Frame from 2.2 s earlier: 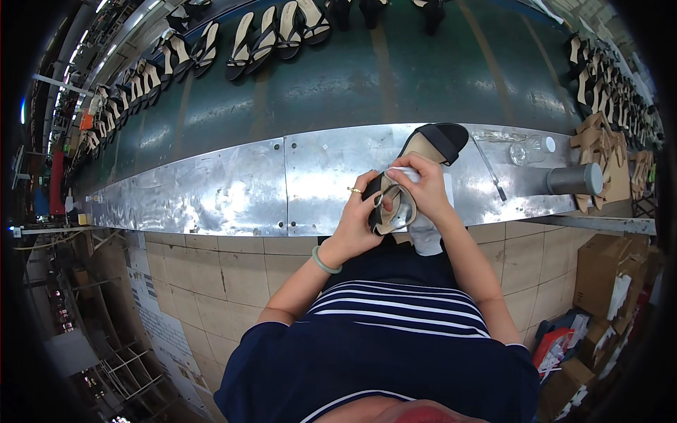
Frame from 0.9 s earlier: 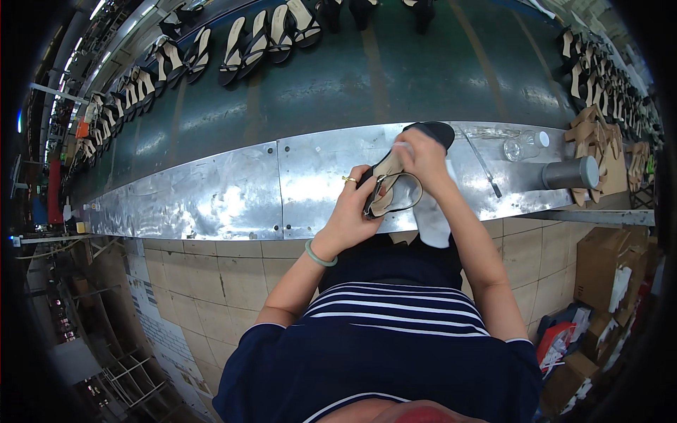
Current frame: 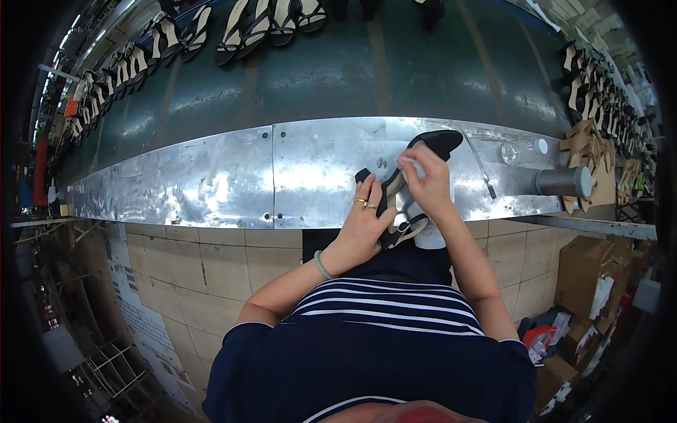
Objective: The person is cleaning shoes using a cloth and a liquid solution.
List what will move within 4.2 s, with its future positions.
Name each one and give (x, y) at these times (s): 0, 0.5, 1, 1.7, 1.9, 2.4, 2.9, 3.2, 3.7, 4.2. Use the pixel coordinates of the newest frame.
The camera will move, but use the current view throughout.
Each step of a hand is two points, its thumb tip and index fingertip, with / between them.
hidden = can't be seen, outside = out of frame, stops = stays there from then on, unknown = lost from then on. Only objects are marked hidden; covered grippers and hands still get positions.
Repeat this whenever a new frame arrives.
black block-heel sandal with ankle strap: (401, 178) (379, 156) (346, 144) (342, 143) (344, 141) (347, 140) (345, 137) stops
white cleaning cloth: (426, 227) (433, 206) (417, 209) (384, 204) (394, 202) (394, 197) (392, 199) (391, 198) (398, 199) (408, 180)
left hand: (380, 232)/(393, 211) (348, 179)/(347, 149) (309, 140)/(312, 133) (313, 134)/(316, 132) (312, 131)/(315, 131) (316, 127)/(317, 127) (319, 123)/(320, 127) (317, 121)/(320, 126) (317, 123)/(319, 124) (315, 118)/(317, 120)
right hand: (405, 158)/(407, 155) (443, 151)/(442, 148) (398, 161)/(401, 158) (357, 135)/(356, 134) (361, 132)/(361, 131) stops

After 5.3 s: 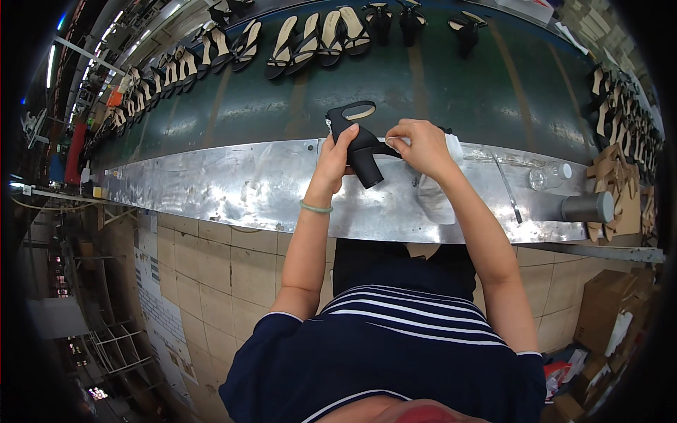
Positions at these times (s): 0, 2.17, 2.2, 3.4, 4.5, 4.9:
black block-heel sandal with ankle strap: (380, 147) (381, 147) (381, 147) (381, 146) (391, 175) (391, 175)
white cleaning cloth: (433, 194) (434, 194) (434, 194) (431, 193) (416, 178) (416, 176)
left hand: (354, 124)/(357, 132) (356, 126)/(358, 133) (355, 126)/(357, 132) (354, 124)/(356, 131) (382, 128)/(383, 137) (382, 128)/(382, 137)
right hand: (389, 141)/(389, 140) (392, 142)/(392, 140) (391, 142)/(391, 139) (394, 141)/(396, 139) (394, 166)/(395, 166) (394, 167)/(395, 164)

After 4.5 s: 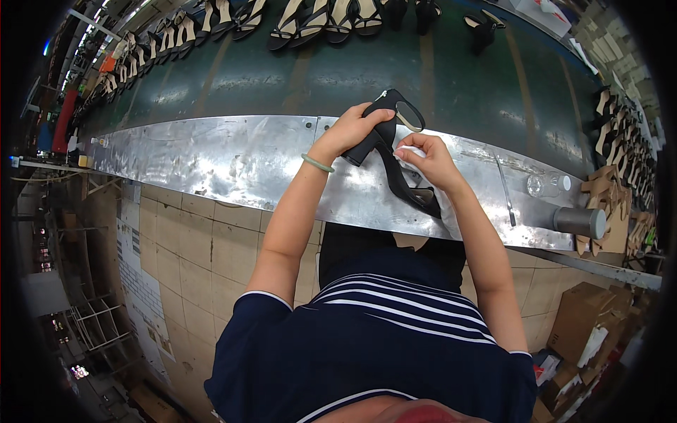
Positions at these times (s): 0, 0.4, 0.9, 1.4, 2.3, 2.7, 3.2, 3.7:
black block-heel sandal with ankle strap: (390, 162) (390, 162) (387, 161) (366, 176) (369, 177) (369, 177) (375, 165) (389, 158)
white cleaning cloth: (418, 169) (418, 167) (410, 162) (434, 199) (456, 208) (443, 213) (424, 209) (423, 188)
left hand: (389, 113)/(387, 122) (389, 113)/(387, 123) (385, 113)/(383, 122) (328, 152)/(350, 126) (455, 207)/(440, 207) (411, 215)/(409, 206) (338, 104)/(351, 114) (367, 88)/(369, 107)
right hand: (396, 154)/(397, 154) (397, 155)/(397, 152) (392, 150)/(393, 148) (434, 147)/(434, 142) (469, 168)/(465, 164) (468, 156)/(464, 153) (407, 166)/(400, 166) (390, 137)/(389, 141)

